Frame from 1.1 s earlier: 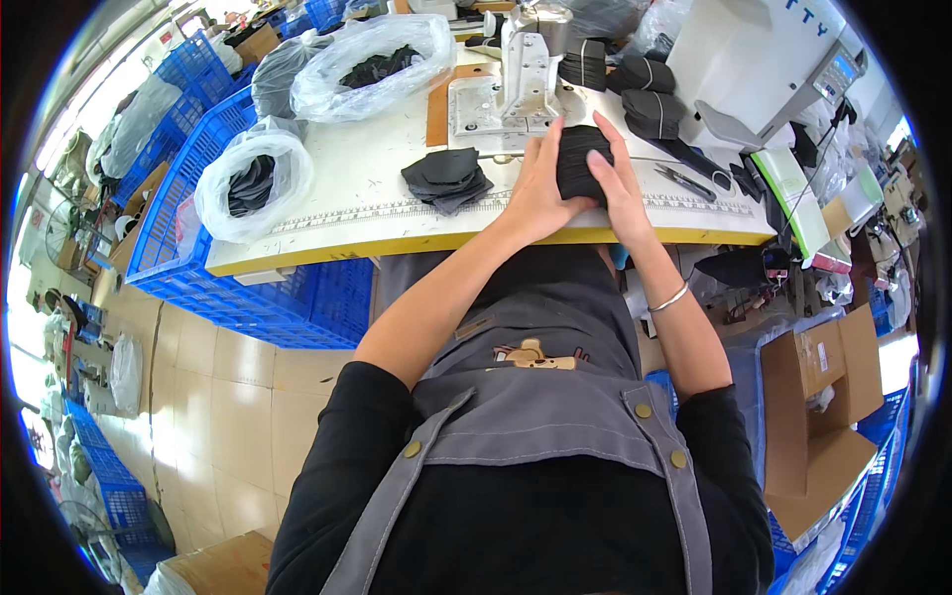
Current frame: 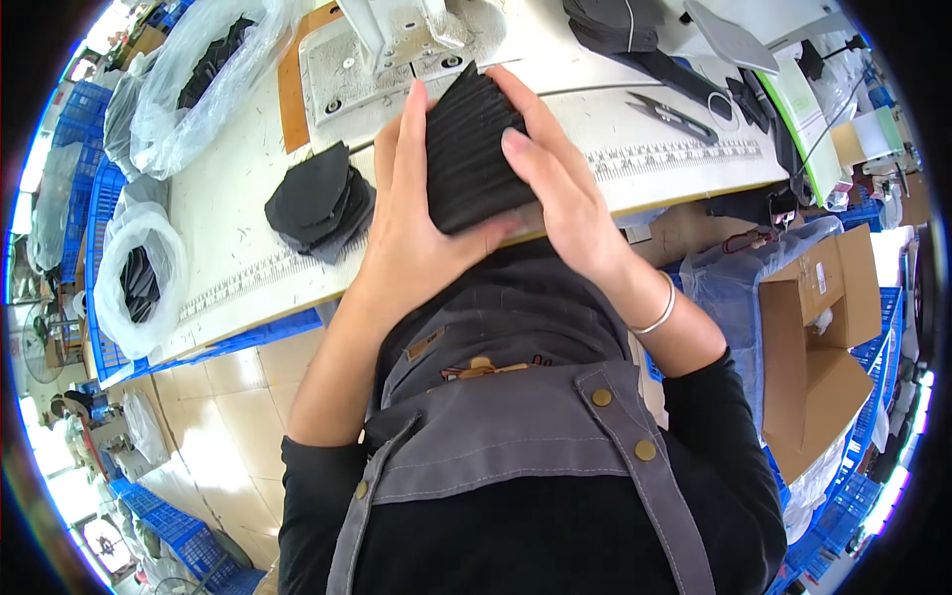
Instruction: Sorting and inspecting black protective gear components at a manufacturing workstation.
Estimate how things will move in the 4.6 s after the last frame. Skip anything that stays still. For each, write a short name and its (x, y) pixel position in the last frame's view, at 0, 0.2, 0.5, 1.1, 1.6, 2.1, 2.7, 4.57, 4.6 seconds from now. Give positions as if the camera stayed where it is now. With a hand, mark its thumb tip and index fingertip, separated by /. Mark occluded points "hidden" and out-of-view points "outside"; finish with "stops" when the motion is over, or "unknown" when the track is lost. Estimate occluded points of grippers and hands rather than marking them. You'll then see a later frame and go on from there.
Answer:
thick stack of black fabric pieces: (473, 153) (476, 156) (466, 160) (478, 169) (479, 167) (486, 174) (478, 147) stops
left hand: (502, 222)/(421, 81) (490, 228)/(419, 91) (480, 228)/(420, 103) (485, 231)/(429, 99) (491, 236)/(456, 102) (509, 253)/(463, 107) (507, 216)/(438, 85) (497, 224)/(442, 87) (497, 224)/(442, 87)
right hand: (513, 139)/(504, 81) (500, 172)/(512, 85) (523, 218)/(496, 157) (576, 197)/(560, 164) (555, 226)/(551, 209) (554, 238)/(556, 228) (551, 218)/(540, 178) (552, 235)/(551, 226) (552, 234)/(554, 227)

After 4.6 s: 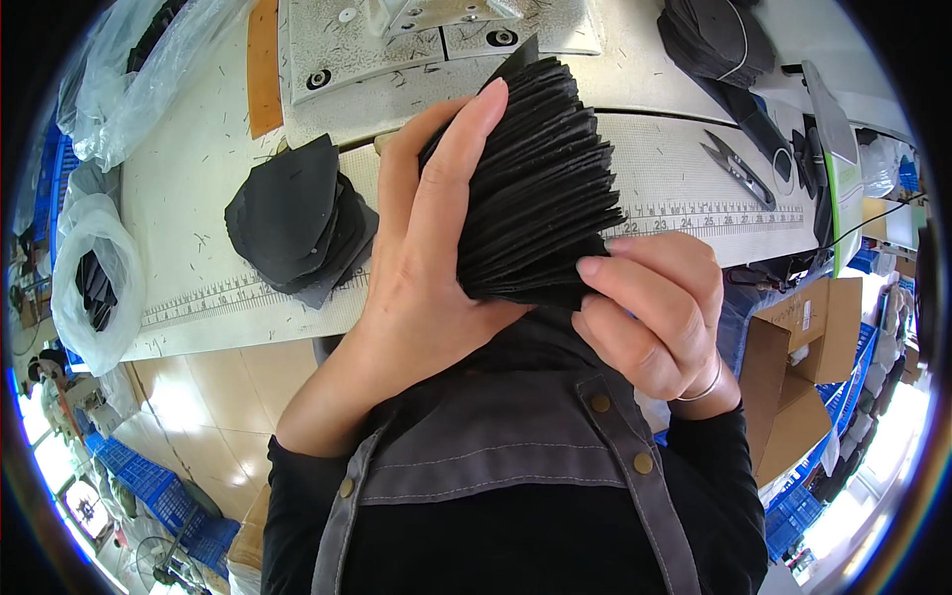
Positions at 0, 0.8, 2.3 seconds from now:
left hand: (529, 269)/(502, 87) (534, 304)/(491, 83) unknown
right hand: (597, 304)/(606, 307) (581, 297)/(581, 281) (575, 293)/(584, 296)

